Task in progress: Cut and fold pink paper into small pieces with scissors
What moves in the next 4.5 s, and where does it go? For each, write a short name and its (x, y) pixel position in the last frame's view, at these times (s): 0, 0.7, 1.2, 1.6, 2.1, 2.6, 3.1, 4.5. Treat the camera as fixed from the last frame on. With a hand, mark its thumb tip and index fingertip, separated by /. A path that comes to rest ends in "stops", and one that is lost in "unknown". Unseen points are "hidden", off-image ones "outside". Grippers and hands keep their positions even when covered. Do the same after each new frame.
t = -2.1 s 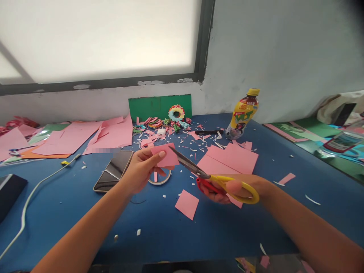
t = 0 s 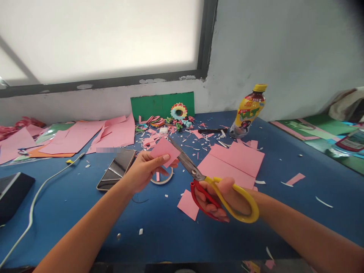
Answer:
red and yellow scissors: (204, 180) (215, 146) (212, 158) (212, 158) (212, 158) (211, 157) (252, 113) (301, 96)
small pink paper piece: hidden (180, 170) (183, 175) (187, 163) (188, 176) (200, 183) (209, 181) (209, 181)
small pink paper piece: hidden (187, 170) (187, 204) (190, 206) (194, 181) (199, 188) (209, 189) (209, 189)
large notched pink paper sheet: (232, 165) (232, 165) (232, 165) (232, 165) (232, 165) (232, 165) (236, 170) (249, 176)
left hand: (172, 158)/(176, 161) (185, 176)/(178, 179) (181, 179)/(176, 183) (178, 166)/(174, 175) (181, 181)/(172, 179) (185, 171)/(187, 169) (219, 149)/(212, 142) (217, 157)/(216, 144)
right hand: (226, 174)/(206, 201) (212, 151)/(221, 157) (198, 184)/(198, 172) (192, 200)/(187, 201) (192, 176)/(192, 176) (218, 168)/(224, 164) (247, 122)/(249, 119) (287, 109)/(284, 110)

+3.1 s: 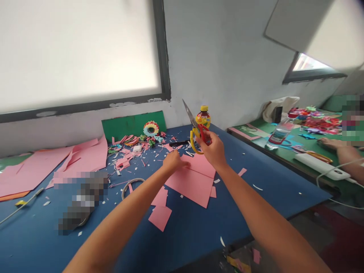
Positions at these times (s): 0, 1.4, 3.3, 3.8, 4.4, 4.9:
red and yellow scissors: (197, 130) (220, 118) (183, 178) stops
large notched pink paper sheet: (192, 177) (189, 181) (144, 202) (143, 201) (134, 192) (132, 191)
left hand: (185, 160)/(180, 155) (180, 169)/(179, 157) (147, 188)/(147, 184) (147, 188)/(147, 184) (139, 182)/(142, 176) (138, 181)/(142, 178)
right hand: (196, 137)/(199, 134) (216, 127)/(218, 126) unknown

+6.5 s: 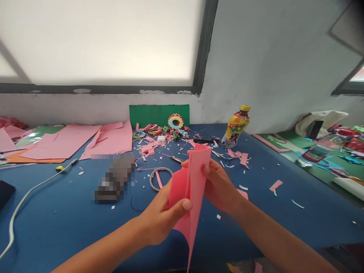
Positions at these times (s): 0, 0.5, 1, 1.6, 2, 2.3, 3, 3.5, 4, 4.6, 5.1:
large notched pink paper sheet: (191, 193) (195, 195) (197, 197) (211, 206) (201, 191) (185, 173) (182, 169) (185, 171) (191, 177) (188, 169) (191, 168)
left hand: (194, 201)/(200, 190) (199, 203)/(201, 194) (199, 198)/(200, 193) (190, 186)/(198, 180) (177, 167)/(185, 170) (169, 162)/(176, 161) (164, 160)/(171, 160) (168, 163)/(175, 160) (180, 175)/(183, 168) (182, 175)/(184, 162) (175, 169)/(176, 154)
right hand: (202, 163)/(190, 160) (207, 164)/(189, 156) (208, 163)/(189, 156) (206, 160)/(187, 157) (234, 141)/(210, 147) (213, 147)/(209, 139) (203, 155)/(202, 150) (207, 154)/(207, 142) (209, 151)/(208, 143) (211, 148)/(211, 142) (225, 142)/(212, 143)

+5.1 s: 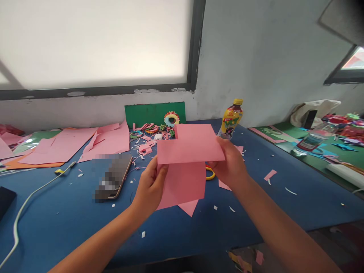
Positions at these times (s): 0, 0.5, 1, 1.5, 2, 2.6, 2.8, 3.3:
red and yellow scissors: (209, 171) (209, 171) (209, 171) (209, 171) (209, 171) (209, 171) (209, 171) (202, 165)
large notched pink paper sheet: (185, 163) (177, 175) (169, 164) (188, 209) (180, 183) (169, 172) (164, 171) (159, 186)
left hand: (169, 164)/(170, 150) (170, 163)/(178, 162) (175, 167)/(176, 177) (177, 172)/(181, 165) unknown
right hand: (216, 135)/(205, 138) (225, 143)/(190, 147) (189, 163)/(184, 155) (195, 163)/(186, 161) (190, 161)/(186, 158) (192, 153)/(190, 151) (205, 141)/(204, 134) (199, 169)/(200, 165)

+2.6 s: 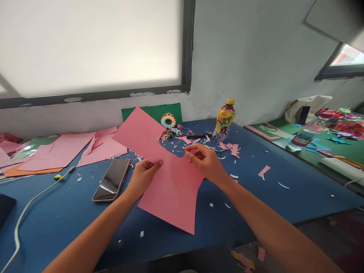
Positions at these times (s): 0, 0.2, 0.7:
red and yellow scissors: (202, 170) (202, 170) (197, 164)
large notched pink paper sheet: (165, 173) (160, 172) (155, 187)
left hand: (165, 161)/(161, 170) (159, 161)/(156, 165) (150, 161)/(148, 166)
right hand: (187, 154)/(185, 152) (198, 141)/(198, 134) (196, 169)/(196, 165)

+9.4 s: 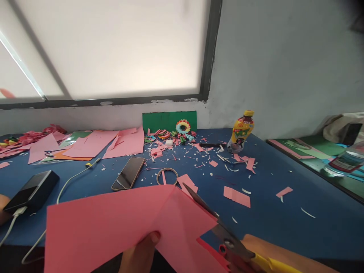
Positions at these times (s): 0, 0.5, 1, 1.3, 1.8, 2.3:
red and yellow scissors: hidden hidden hidden (215, 169) (220, 170) (223, 170)
large notched pink paper sheet: (154, 220) (154, 216) (169, 185) (182, 193) (185, 194) (189, 189)
left hand: (158, 228)/(159, 216) (157, 224)/(154, 206) (169, 189)/(168, 184) (182, 188)/(176, 182) (189, 200)/(181, 192) (189, 169)/(186, 171)

